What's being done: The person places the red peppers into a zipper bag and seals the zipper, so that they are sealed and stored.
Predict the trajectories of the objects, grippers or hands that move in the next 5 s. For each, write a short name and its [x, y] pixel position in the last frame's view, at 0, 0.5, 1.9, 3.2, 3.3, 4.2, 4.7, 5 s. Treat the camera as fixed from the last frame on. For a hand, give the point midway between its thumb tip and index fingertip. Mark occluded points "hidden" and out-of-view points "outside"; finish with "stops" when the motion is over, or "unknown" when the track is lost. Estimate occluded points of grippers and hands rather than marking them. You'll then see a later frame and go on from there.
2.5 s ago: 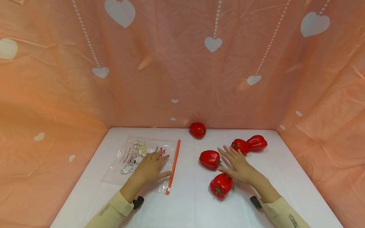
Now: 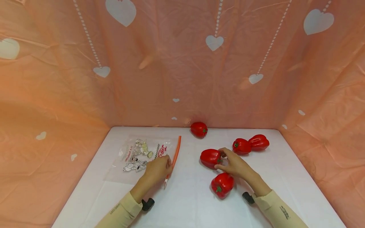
clear printed zipper bag with orange seal: [145, 160] [147, 159] [154, 157] [159, 153] [160, 153] [163, 150] stops
red bell pepper: [210, 158] [207, 156] [194, 148] [193, 148] [192, 148] [190, 146] [185, 148] [162, 140]
red bell pepper: [222, 185] [222, 185] [221, 182] [220, 182] [220, 182] [218, 178] stops
left hand: [168, 167] [171, 163] [177, 161] [177, 152] [177, 151] [177, 147] [175, 145] [175, 145]
right hand: [215, 160] [211, 158] [198, 151] [197, 150] [197, 150] [193, 146] stops

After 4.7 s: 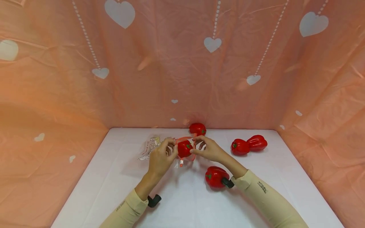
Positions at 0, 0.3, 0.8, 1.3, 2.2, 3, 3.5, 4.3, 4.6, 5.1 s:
red bell pepper: [184, 149] [161, 141] stops
red bell pepper: [217, 177] [217, 179] [219, 183] [219, 183] [219, 183] [219, 183] [219, 183] [215, 173] [212, 166] [207, 160]
right hand: [190, 147] [192, 148] [201, 157] [212, 163] [221, 174] [222, 180] [222, 179] [220, 173] [217, 167] [212, 161]

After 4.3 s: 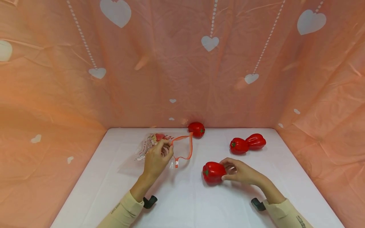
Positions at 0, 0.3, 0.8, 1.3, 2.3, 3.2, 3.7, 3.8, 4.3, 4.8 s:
red bell pepper: [214, 172] [211, 165] [206, 159] [200, 154] [192, 150] [188, 148] [185, 147] [185, 147] [180, 150] [182, 152]
right hand: [218, 172] [216, 167] [211, 161] [205, 156] [196, 150] [190, 147] [188, 145] [188, 145] [189, 145] [196, 141]

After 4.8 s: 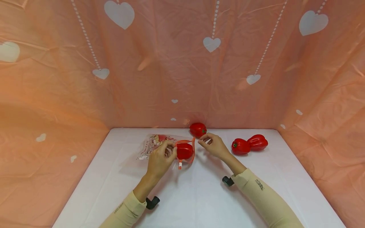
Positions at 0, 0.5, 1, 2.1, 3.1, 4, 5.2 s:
red bell pepper: [198, 130] [198, 130] [198, 130] [198, 129] [199, 131] [203, 134] [207, 150]
right hand: [197, 142] [201, 137] [201, 132] [199, 130] [201, 132] [206, 135] [212, 151]

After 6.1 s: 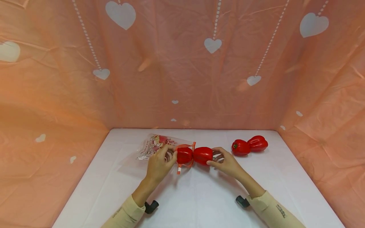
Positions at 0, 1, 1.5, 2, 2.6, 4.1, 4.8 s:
red bell pepper: [183, 155] [176, 155] [174, 155] [169, 153] [168, 153] [161, 152] [160, 153]
red bell pepper: [203, 156] [195, 157] [192, 156] [187, 157] [185, 157] [175, 156] [175, 155]
right hand: [208, 157] [200, 157] [198, 158] [193, 158] [190, 159] [180, 157] [190, 158]

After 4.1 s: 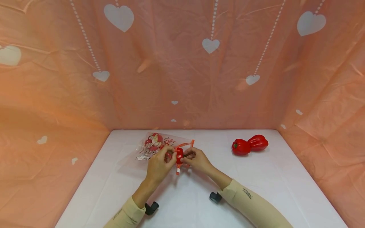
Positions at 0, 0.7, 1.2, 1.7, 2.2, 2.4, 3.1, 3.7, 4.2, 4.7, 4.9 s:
red bell pepper: [241, 147] [241, 147] [241, 147] [241, 147] [241, 147] [241, 147] [241, 147] [241, 147] [239, 148] [235, 150] [232, 152]
right hand: [180, 158] [190, 158] [199, 158] [214, 155] [226, 149] [229, 147] [242, 148] [245, 149] [243, 151] [238, 152] [235, 152]

